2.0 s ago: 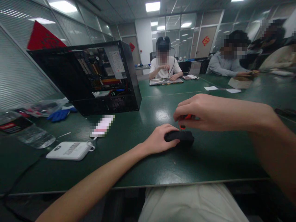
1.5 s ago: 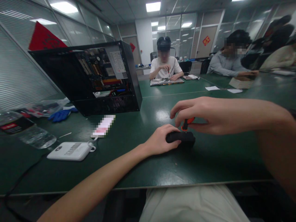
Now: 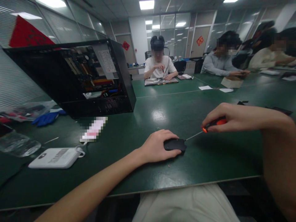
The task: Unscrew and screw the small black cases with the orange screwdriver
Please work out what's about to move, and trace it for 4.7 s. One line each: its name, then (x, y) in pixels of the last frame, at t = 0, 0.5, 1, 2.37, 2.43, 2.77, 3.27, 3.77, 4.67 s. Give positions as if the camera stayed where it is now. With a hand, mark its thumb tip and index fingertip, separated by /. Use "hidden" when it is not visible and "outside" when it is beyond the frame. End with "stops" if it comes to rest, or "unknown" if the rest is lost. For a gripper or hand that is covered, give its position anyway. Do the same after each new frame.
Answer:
orange and black screwdriver: (205, 130) (205, 133) (206, 133) (206, 141) (206, 141) (205, 142) (201, 134) (201, 142) (198, 142)

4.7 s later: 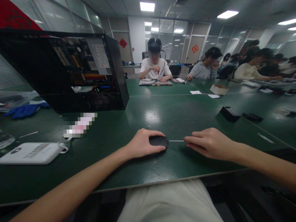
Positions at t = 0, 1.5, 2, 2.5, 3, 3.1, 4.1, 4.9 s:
orange and black screwdriver: (184, 141) (172, 142) (175, 139) (173, 142) (167, 143) (167, 142) (169, 127) (163, 138)
flat black case lid: (158, 141) (159, 135) (159, 136) (159, 136) (158, 136) (157, 136) (152, 129) (154, 129)
left hand: (165, 149)/(166, 139) (159, 144)/(160, 133) (159, 145)/(159, 133) (160, 146)/(159, 133) (160, 145)/(159, 133) (160, 144)/(159, 132) (147, 123)/(148, 124) (149, 128)/(149, 130)
right hand: (189, 145)/(185, 143) (174, 146)/(171, 144) (177, 142)/(176, 140) (176, 144)/(176, 142) (168, 145)/(168, 143) (168, 145)/(168, 142) (173, 131)/(171, 127) (161, 149)/(156, 134)

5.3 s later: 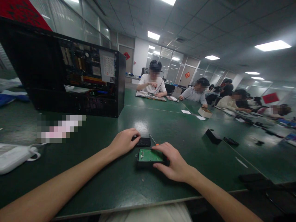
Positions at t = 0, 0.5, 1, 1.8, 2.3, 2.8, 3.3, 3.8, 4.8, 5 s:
small black case with green circuit board: (151, 158) (153, 155) (153, 155) (179, 140) (240, 151) (241, 158) (237, 160) stops
flat black case lid: (143, 141) (143, 143) (143, 141) (145, 139) (145, 136) (147, 136) (154, 145) (151, 145) (234, 153) (234, 153)
left hand: (140, 137)/(140, 139) (140, 139)/(140, 140) (140, 138)/(141, 139) (143, 137)/(143, 135) (143, 134)/(142, 132) (144, 134)/(144, 130) (148, 141)/(152, 137) (149, 145)/(154, 143) (146, 143)/(149, 144) (146, 143)/(150, 144)
right hand: (154, 167)/(152, 149) (156, 163)/(154, 148) (157, 163)/(155, 147) (181, 146)/(182, 136) (238, 153)/(244, 151) (239, 158)/(245, 157) (190, 141)/(186, 136) (156, 147)/(150, 143) (236, 151)/(238, 151) (235, 151)/(237, 151)

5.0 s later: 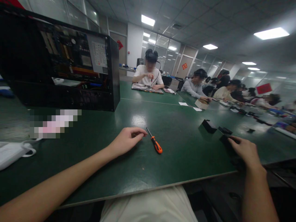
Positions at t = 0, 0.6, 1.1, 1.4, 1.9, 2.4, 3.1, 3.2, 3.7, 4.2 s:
orange and black screwdriver: (154, 141) (154, 141) (154, 141) (154, 141) (154, 141) (154, 141) (157, 144) (157, 145) (158, 146) (157, 137)
small black case: (209, 127) (209, 127) (209, 127) (209, 127) (209, 127) (207, 125) (142, 140) (140, 142) (144, 140) (144, 140)
left hand: (144, 135)/(148, 136) (146, 136)/(149, 137) (146, 136)/(149, 138) (146, 136)/(149, 138) (145, 134)/(147, 126) (145, 136)/(149, 129) (141, 125)/(142, 120) (142, 126)/(144, 123) (146, 142)/(147, 135) (147, 143)/(148, 136)
right hand: (228, 139)/(230, 138) (229, 138)/(230, 140) (226, 135)/(229, 139) (227, 135)/(229, 138) (219, 125)/(222, 126) (205, 125)/(210, 124) (147, 145)/(148, 138) (143, 148)/(143, 141) (152, 148)/(153, 133) (159, 140)/(155, 133)

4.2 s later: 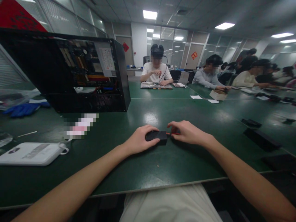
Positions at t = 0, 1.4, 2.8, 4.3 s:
orange and black screwdriver: (169, 134) (168, 117) (164, 128) (165, 126)
left hand: (159, 140)/(160, 133) (161, 141)/(163, 134) (161, 145)/(163, 135) (157, 146)/(160, 134)
right hand: (172, 136)/(167, 129) (169, 109)/(167, 107) (166, 118)/(162, 114) (167, 128)/(166, 121)

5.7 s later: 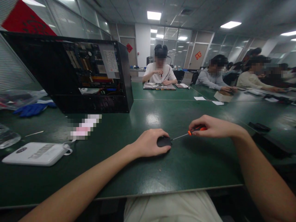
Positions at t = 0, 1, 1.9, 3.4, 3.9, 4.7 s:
orange and black screwdriver: (191, 133) (185, 134) (180, 137) (181, 138) (178, 139) (174, 140)
small black case: (164, 142) (164, 142) (162, 142) (164, 137) stops
left hand: (170, 148)/(170, 139) (170, 149)/(170, 140) (165, 147)/(165, 137) (162, 141)/(160, 133) stops
right hand: (192, 135)/(190, 136) (184, 140)/(181, 138) (178, 143)/(176, 141) (179, 143)/(178, 141) (178, 144)/(177, 142) (173, 144)/(173, 141)

